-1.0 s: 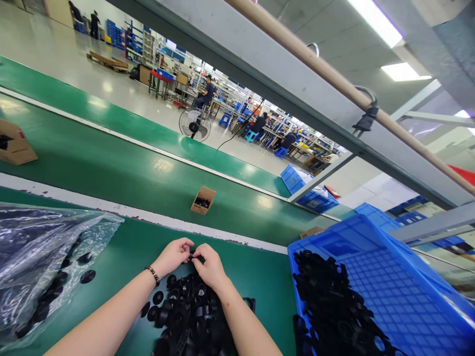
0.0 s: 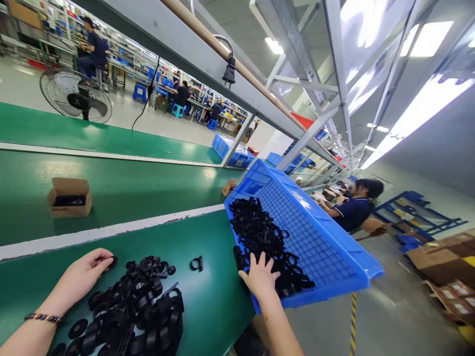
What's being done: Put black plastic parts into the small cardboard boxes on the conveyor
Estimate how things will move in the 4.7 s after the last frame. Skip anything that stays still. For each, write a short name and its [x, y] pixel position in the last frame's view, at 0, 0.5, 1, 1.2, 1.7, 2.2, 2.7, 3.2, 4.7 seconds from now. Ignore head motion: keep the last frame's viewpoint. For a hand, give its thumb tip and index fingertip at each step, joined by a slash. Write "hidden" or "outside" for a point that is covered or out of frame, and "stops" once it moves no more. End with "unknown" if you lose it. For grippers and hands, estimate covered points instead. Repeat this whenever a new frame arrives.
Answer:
black plastic round cap: [112, 262] [111, 261] [111, 262] [111, 262] [109, 258] [111, 257] [113, 259] [113, 256] [95, 249]
handful of black ring clips: [258, 261] [259, 262] [206, 254] [206, 258] [209, 252] [195, 248] stops
black plastic ring clip: hidden hidden hidden hidden hidden hidden [193, 216] [178, 193] hidden
left hand: [116, 259]/[113, 259] [114, 261]/[112, 259] [113, 261]/[111, 260] [113, 261]/[111, 260] [114, 254]/[108, 255] [113, 255]/[114, 252] [111, 256]/[114, 258] [109, 253]/[113, 257] [100, 245]/[109, 246]
right hand: [243, 272]/[252, 255] [253, 263]/[257, 257] [200, 256]/[201, 250] [222, 263]/[230, 250] [212, 253]/[218, 243] [208, 231]/[203, 223] [192, 216]/[191, 218] [180, 193]/[179, 194] [167, 191]/[164, 189]

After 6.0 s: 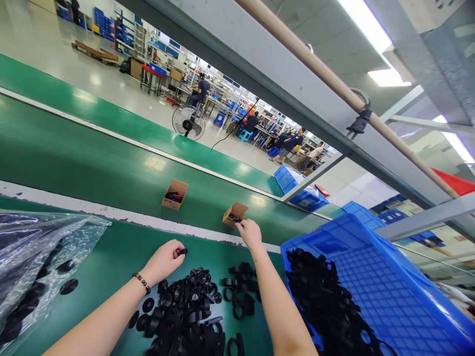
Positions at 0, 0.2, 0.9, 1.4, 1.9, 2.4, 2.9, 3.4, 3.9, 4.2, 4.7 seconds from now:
black plastic round cap: [182, 252] [181, 251] [181, 251] [202, 217] hidden hidden hidden hidden hidden hidden hidden
handful of black ring clips: [241, 289] [241, 289] [241, 289] [241, 289] [241, 289] [250, 292] [259, 300] [269, 300] stops
black plastic ring clip: [237, 221] [235, 211] [215, 211] hidden hidden hidden hidden hidden hidden hidden hidden
black plastic round cap: hidden hidden hidden hidden hidden [149, 307] [142, 309] [142, 300] [177, 240] stops
black plastic ring clip: hidden hidden hidden hidden hidden hidden [234, 281] [225, 268] [225, 263] [283, 263] [269, 261]
left hand: [183, 254]/[184, 256] [182, 254]/[184, 255] [183, 252]/[183, 252] [202, 220]/[205, 218] [162, 223]/[173, 218] [140, 315]/[153, 300] [139, 311]/[144, 312] [140, 303]/[143, 303] [180, 239]/[178, 237] stops
right hand: [237, 224]/[239, 227] [233, 213]/[236, 215] [217, 218]/[217, 214] [222, 264]/[216, 257] [242, 267]/[240, 261] [240, 267]/[239, 267] [235, 284]/[234, 279] [235, 274]/[226, 272] [230, 270]/[225, 269] [286, 269]/[281, 265] [273, 267]/[268, 267]

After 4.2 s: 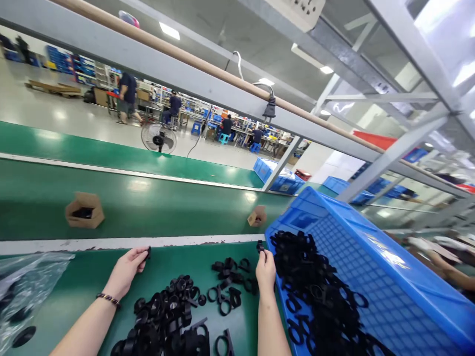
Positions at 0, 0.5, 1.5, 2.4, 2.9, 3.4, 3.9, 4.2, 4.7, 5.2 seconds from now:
black plastic round cap: [148, 253] [150, 254] [154, 255] [184, 235] [204, 213] hidden hidden hidden hidden hidden
black plastic ring clip: [260, 247] [247, 250] [230, 218] hidden hidden hidden hidden hidden hidden hidden
black plastic round cap: hidden hidden hidden hidden hidden [161, 274] [157, 261] [156, 260] [154, 255] [155, 255]
black plastic ring clip: hidden hidden hidden hidden hidden [203, 261] [202, 252] [195, 245] [223, 219] [214, 221]
left hand: [150, 251]/[150, 249] [152, 253]/[153, 251] [155, 253]/[156, 253] [163, 262]/[169, 256] [160, 287]/[167, 289] [159, 274]/[162, 278] [156, 259]/[159, 261] [153, 257]/[156, 259] [152, 253]/[153, 254] [153, 252]/[154, 255]
right hand: [263, 253]/[260, 250] [250, 253]/[247, 255] [234, 220]/[231, 219] [186, 234]/[186, 230] [208, 209]/[205, 204] [209, 243]/[206, 242] [201, 254]/[198, 250] [200, 250]/[195, 242] [224, 224]/[222, 225] [220, 223]/[216, 222]

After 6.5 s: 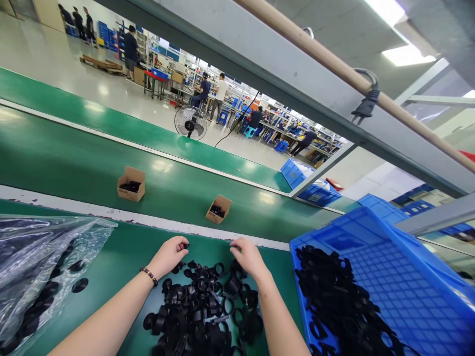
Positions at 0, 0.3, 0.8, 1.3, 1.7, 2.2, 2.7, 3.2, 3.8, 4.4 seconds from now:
black plastic ring clip: hidden hidden [225, 243] [227, 244] [257, 238] [232, 243] [246, 242] [245, 243] [248, 244] [262, 229]
left hand: [187, 249]/[189, 246] [184, 237]/[186, 239] [185, 248]/[189, 251] [184, 250]/[189, 245] [185, 247]/[193, 245] [186, 253]/[186, 256] [188, 244]/[185, 248] [189, 246]/[186, 248] [190, 247]/[186, 250] [193, 248]/[188, 250]
right hand: [234, 248]/[231, 246] [215, 261]/[222, 269] [230, 248]/[226, 248] [228, 248]/[226, 250] [261, 244]/[260, 243] [237, 248]/[233, 247] [247, 247]/[244, 246] [245, 249]/[243, 247] [252, 252]/[247, 247] [266, 231]/[260, 226]

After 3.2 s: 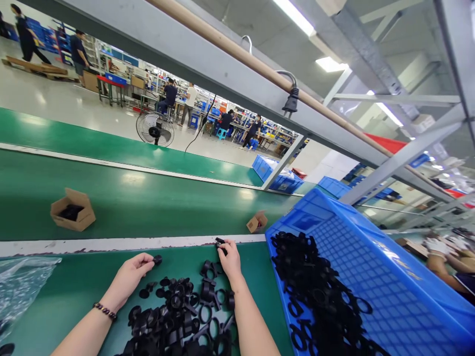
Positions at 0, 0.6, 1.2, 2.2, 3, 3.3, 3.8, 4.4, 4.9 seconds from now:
black plastic round cap: [157, 260] [158, 261] [159, 261] [169, 268] hidden hidden hidden hidden hidden
black plastic ring clip: [220, 243] [224, 243] [237, 226] hidden hidden hidden hidden hidden hidden
black plastic round cap: hidden hidden hidden hidden hidden [153, 281] [149, 268] [154, 269] [155, 268]
black plastic ring clip: hidden hidden hidden hidden [208, 269] [207, 267] [216, 247] [221, 251] [240, 216]
left hand: [156, 261]/[154, 264] [158, 262]/[155, 266] [161, 262]/[157, 265] [165, 269]/[168, 271] [157, 284]/[153, 279] [155, 288]/[157, 285] [150, 266]/[154, 269] [151, 268]/[150, 274] [152, 267]/[150, 273]
right hand: [221, 249]/[219, 248] [229, 250]/[224, 246] [240, 226]/[234, 223] [175, 269]/[169, 263] [209, 242]/[205, 243] [208, 269]/[201, 265] [219, 252]/[217, 254] [227, 254]/[224, 255] [243, 218]/[239, 217]

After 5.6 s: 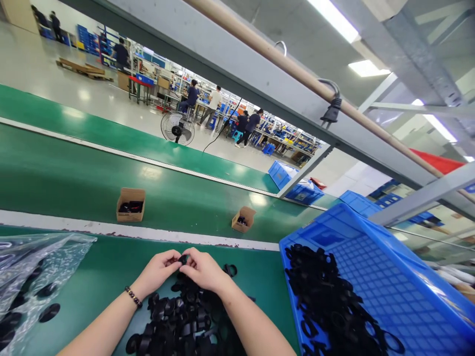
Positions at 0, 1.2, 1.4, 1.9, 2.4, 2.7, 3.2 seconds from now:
black plastic round cap: hidden hidden [176, 283] [176, 270] [177, 269] [177, 267] [178, 263]
black plastic ring clip: hidden [234, 268] [231, 269] [234, 259] [234, 255] [246, 251] [217, 246]
left hand: [181, 262]/[182, 264] [175, 269]/[180, 272] [170, 286]/[181, 284] [175, 268]/[177, 272] [176, 265]/[173, 273] [176, 261]/[172, 270] [177, 259]/[172, 268]
right hand: [184, 270]/[183, 255] [235, 267]/[234, 265] [236, 267]/[232, 270] [240, 267]/[235, 265] [238, 261]/[237, 263] [248, 257]/[247, 257] [220, 252]/[218, 254]

